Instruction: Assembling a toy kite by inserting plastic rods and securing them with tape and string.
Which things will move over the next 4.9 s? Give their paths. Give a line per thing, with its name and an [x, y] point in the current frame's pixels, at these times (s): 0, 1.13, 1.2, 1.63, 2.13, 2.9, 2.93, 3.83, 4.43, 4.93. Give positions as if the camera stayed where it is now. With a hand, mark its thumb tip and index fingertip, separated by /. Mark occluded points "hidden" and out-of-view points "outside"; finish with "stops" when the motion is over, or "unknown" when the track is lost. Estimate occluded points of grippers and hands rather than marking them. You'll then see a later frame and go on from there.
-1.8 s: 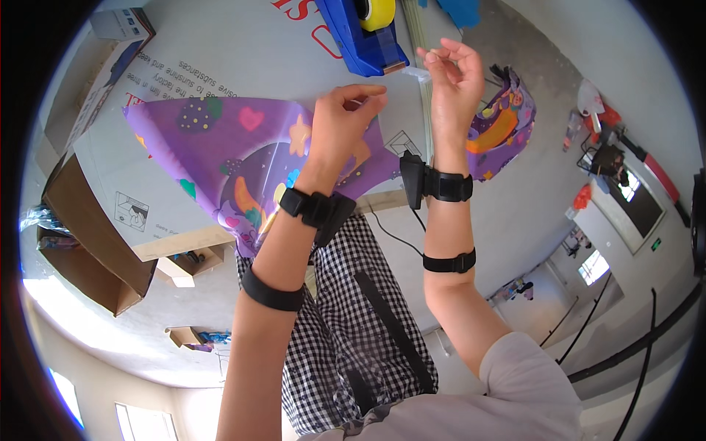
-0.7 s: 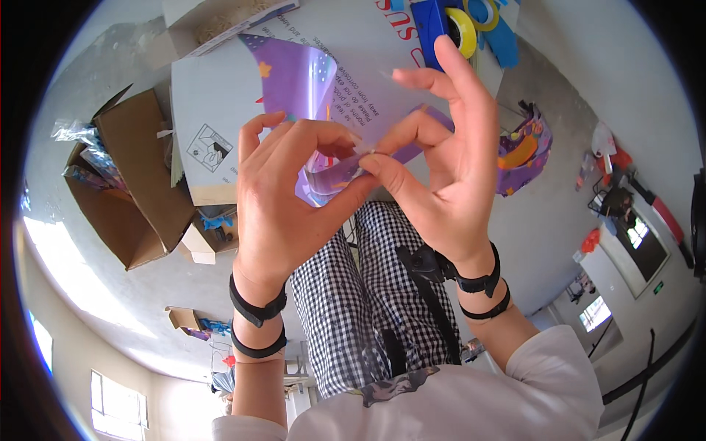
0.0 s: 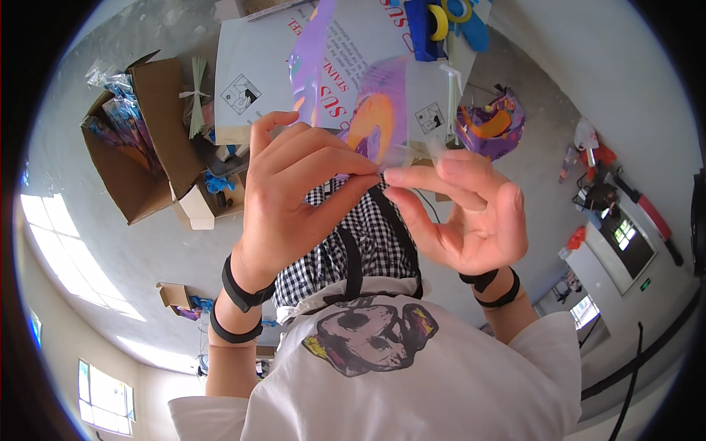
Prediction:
purple cartoon kite sheet: [359, 121] [358, 217] [366, 229] [398, 272] [421, 266] [426, 247] [426, 247] [416, 239] [430, 245] [425, 242]
strip of clear tape: [436, 150] [472, 299] [478, 318] [488, 327] [480, 323] hidden hidden [506, 316] [483, 344] [475, 341]
left hand: [364, 179]/[360, 172] [419, 315]/[426, 328] [424, 325]/[431, 335] [433, 348]/[447, 356] [438, 333]/[454, 333] [444, 329]/[458, 334] [444, 328]/[457, 333] [447, 316]/[462, 323] [453, 317]/[464, 333] [453, 319]/[465, 324]
right hand: [392, 190]/[506, 193] [449, 303]/[537, 319] [456, 314]/[541, 345] [468, 318]/[527, 366] [466, 317]/[527, 344] [487, 334]/[514, 329] [498, 330]/[524, 315] [514, 318]/[519, 310] [488, 343]/[494, 339] [485, 339]/[484, 343]

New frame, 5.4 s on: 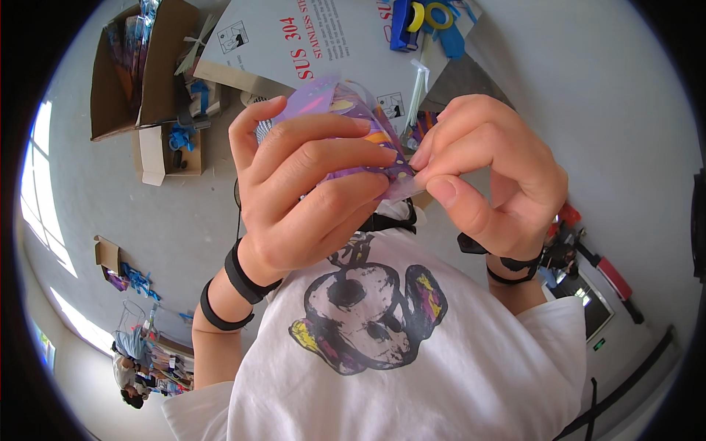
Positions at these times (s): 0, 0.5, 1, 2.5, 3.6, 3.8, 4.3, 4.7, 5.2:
purple cartoon kite sheet: [336, 110] [341, 127] [363, 132] [355, 126] [325, 104] [272, 93] [300, 66] [325, 56] [328, 50]
strip of clear tape: [408, 186] [421, 166] [415, 173] hidden hidden hidden hidden hidden hidden
left hand: [374, 182]/[371, 181] [376, 189]/[372, 196] [375, 199]/[374, 192] [362, 181]/[371, 162] [289, 131]/[288, 87] [208, 65]/[211, 44] [237, 16]/[237, 12] [276, 0]/outside [273, 97]/[294, 82]
right hand: [438, 182]/[436, 179] [448, 137]/[445, 148] [444, 162]/[444, 156] [401, 209]/[410, 167] [375, 131]/[367, 94] [376, 92]/[370, 81] [391, 65]/[392, 61] [399, 67]/[400, 65] [355, 78]/[352, 60]

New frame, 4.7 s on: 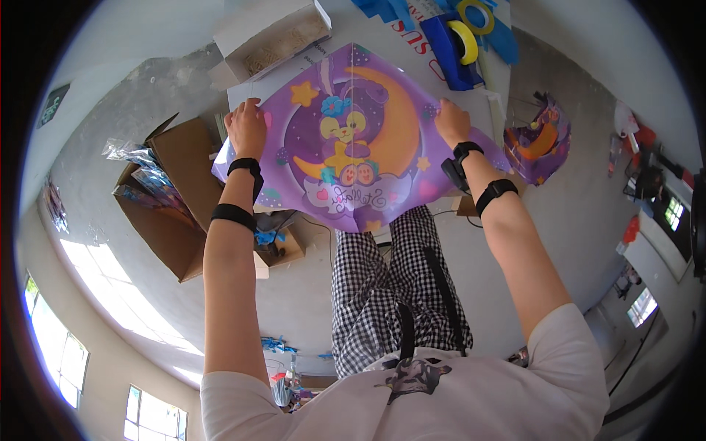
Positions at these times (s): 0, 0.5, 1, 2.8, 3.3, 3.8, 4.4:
purple cartoon kite sheet: [353, 143] [352, 134] [342, 134] [353, 106] stops
left hand: [260, 112]/[257, 101] [324, 209]/[336, 186] [332, 168]/[337, 147] unknown
right hand: [440, 113]/[440, 107] [397, 156]/[384, 139] [412, 209]/[408, 188] [447, 208]/[454, 199] [449, 212]/[456, 204] [447, 217]/[452, 209] [478, 198]/[484, 189]

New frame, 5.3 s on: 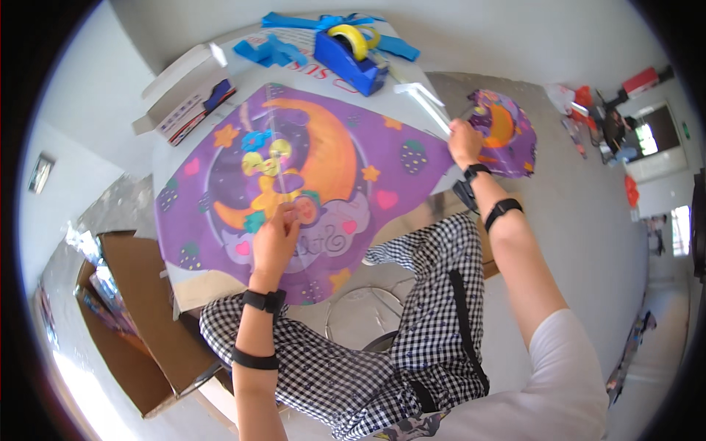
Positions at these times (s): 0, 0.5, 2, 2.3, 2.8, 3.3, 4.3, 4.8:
thin white plastic rod: hidden hidden [449, 114] [523, 203] [443, 131] [295, 165] [294, 144] [288, 167]
thin white plastic rod: hidden hidden [455, 121] [505, 206] [399, 217] stops
left hand: [297, 225]/[292, 210] [303, 224]/[297, 212] [231, 279]/[220, 253] [208, 278]/[194, 249] [179, 143]/[173, 121] [177, 115]/[171, 120] [160, 96]/[161, 96] [227, 242]/[237, 227]
right hand: [455, 133]/[451, 127] [459, 135]/[458, 129] [468, 147]/[469, 149] [529, 255]/[530, 254] [456, 157]/[458, 147] [368, 178]/[370, 175] [371, 168]/[372, 167] [389, 163]/[373, 152]

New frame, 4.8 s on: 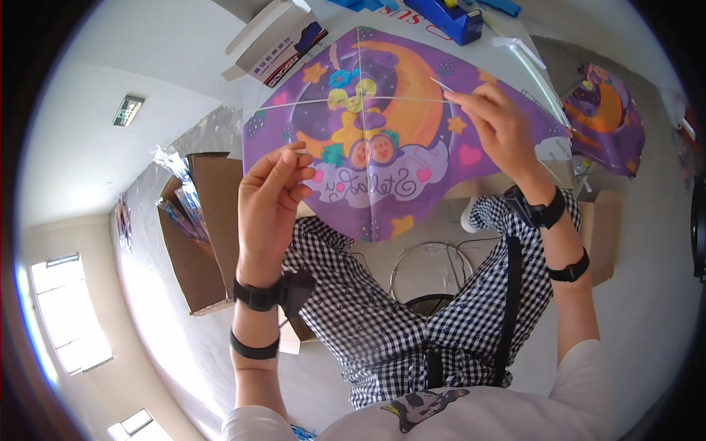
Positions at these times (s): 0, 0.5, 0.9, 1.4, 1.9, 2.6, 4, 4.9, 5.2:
thin white plastic rod: [359, 97] [419, 241] [419, 258] [420, 255] [422, 253] [423, 256] [367, 226] [434, 87] [416, 214]
thin white plastic rod: [445, 86] [445, 86] [445, 86] [445, 86] [445, 86] [445, 86] [445, 86] [463, 113] [325, 246]
small white plastic connector: [300, 151] [297, 259] [298, 264] [305, 260] [307, 264] [308, 258] [433, 263] [479, 109] [454, 264]
small white plastic connector: hidden hidden hidden hidden hidden hidden hidden [335, 258] [325, 268]
left hand: [282, 158]/[297, 147] [283, 272]/[292, 255] [288, 278]/[293, 259] [296, 273]/[301, 254] [299, 277]/[300, 257] [303, 267]/[304, 255] [416, 281]/[414, 270] [331, 267]/[331, 254] [319, 279]/[321, 266]
right hand: [470, 108]/[450, 91] [506, 308]/[501, 302] [498, 317]/[493, 310] [501, 316]/[496, 309] [500, 316]/[495, 309] [510, 322]/[502, 314] [483, 271]/[478, 266] [511, 136]/[515, 132] [473, 290]/[478, 288]

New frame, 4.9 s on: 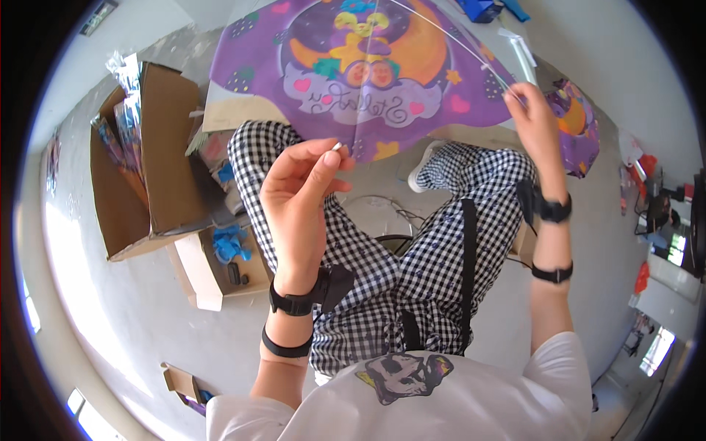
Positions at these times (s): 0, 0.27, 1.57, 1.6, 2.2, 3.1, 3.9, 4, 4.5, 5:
thin white plastic rod: [452, 36] [430, 124] [450, 208] [451, 208] [459, 202] [412, 176] [391, 131] [391, 128] [400, 150] [399, 164]
thin white plastic rod: [480, 61] [346, 116] [390, 186] [390, 186] [397, 186] [372, 164] [358, 123] [357, 118] [377, 141] [369, 155]
small white plastic connector: [487, 66] [463, 182] [464, 237] [464, 237] [472, 235] [446, 195] [436, 177] [435, 174] [428, 162] [424, 176]
small white plastic connector: [336, 147] [327, 152] [280, 151] [281, 151] [291, 159] [359, 161] [380, 133] [376, 127] [345, 140] [306, 158]
left hand: [329, 156]/[330, 142] [316, 165]/[319, 150] [274, 162]/[278, 135] [275, 162]/[279, 135] [286, 168]/[288, 146] [357, 168]/[323, 113] [373, 140]/[373, 132] [368, 132]/[370, 124] [233, 122]/[249, 106] [302, 160]/[315, 140]
right hand: [509, 95]/[512, 94] [483, 209]/[486, 209] [477, 257]/[482, 255] [477, 257]/[482, 255] [487, 256]/[491, 255] [477, 217]/[481, 212] [441, 177]/[438, 175] [438, 176]/[435, 173] [470, 189]/[477, 187] [467, 197]/[479, 195]

